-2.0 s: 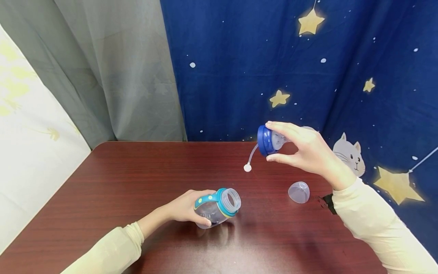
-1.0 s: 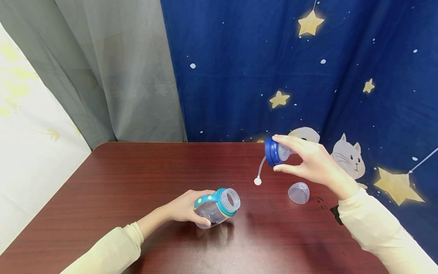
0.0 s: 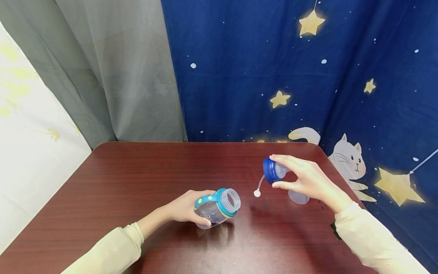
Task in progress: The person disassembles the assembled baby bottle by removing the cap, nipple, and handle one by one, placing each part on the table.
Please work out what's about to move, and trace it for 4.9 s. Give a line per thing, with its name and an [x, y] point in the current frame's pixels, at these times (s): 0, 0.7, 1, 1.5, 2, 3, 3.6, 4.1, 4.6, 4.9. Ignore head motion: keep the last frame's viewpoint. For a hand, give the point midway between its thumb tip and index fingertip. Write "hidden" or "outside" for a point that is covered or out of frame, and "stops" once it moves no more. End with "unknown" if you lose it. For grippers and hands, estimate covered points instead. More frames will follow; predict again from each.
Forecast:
blue nipple ring with straw: [274, 170] [275, 181] [277, 186] [282, 192] [291, 199] [294, 209] [294, 213] stops
right hand: [270, 174] [271, 184] [273, 189] [278, 194] [286, 202] [288, 212] [287, 215] stops

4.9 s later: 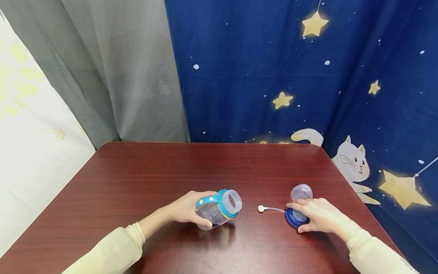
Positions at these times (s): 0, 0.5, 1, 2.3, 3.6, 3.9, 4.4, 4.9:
right hand: [289, 220] [290, 189] [270, 173] [234, 211] [233, 208] [234, 207] stops

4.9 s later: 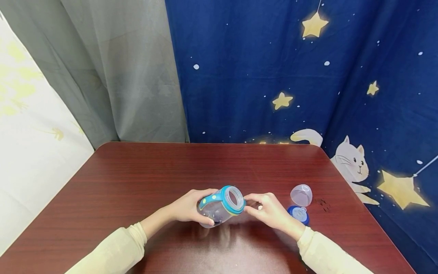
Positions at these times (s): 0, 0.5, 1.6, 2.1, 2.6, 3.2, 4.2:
turquoise and yellow bottle handle: [230, 200] [233, 199] [242, 190] [244, 187] [247, 182] [251, 176] [257, 162]
right hand: [237, 207] [240, 206] [250, 199] [253, 196] [255, 191] [259, 186] [265, 173]

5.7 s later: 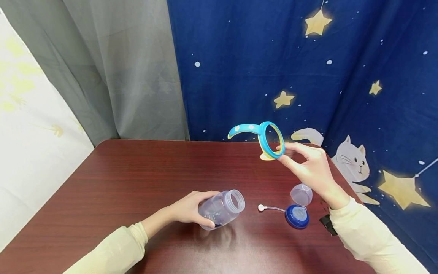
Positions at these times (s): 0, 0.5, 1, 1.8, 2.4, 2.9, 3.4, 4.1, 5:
turquoise and yellow bottle handle: [268, 140] [269, 135] [270, 133] [265, 133] [263, 135] [259, 138] [256, 141] [252, 145] [248, 150]
right hand: [276, 154] [276, 150] [276, 149] [271, 149] [268, 151] [265, 152] [261, 155] [257, 158] [253, 163]

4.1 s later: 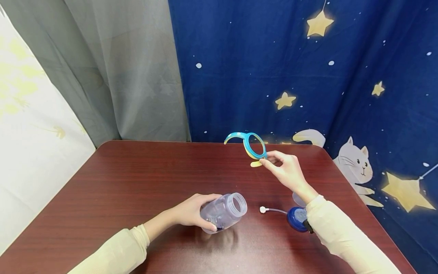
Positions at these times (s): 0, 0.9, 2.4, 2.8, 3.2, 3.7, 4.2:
turquoise and yellow bottle handle: [253, 146] [250, 151] [245, 157] [245, 158] [244, 160] stops
right hand: [258, 160] [255, 164] [250, 169] [249, 171] [249, 172] [247, 174] [247, 176]

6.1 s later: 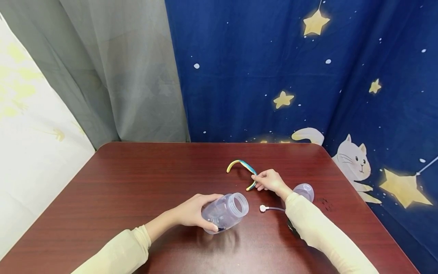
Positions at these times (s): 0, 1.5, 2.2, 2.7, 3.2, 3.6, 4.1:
right hand: [250, 181] [255, 172] [261, 160] [261, 165] [258, 171] [258, 175] [256, 179]

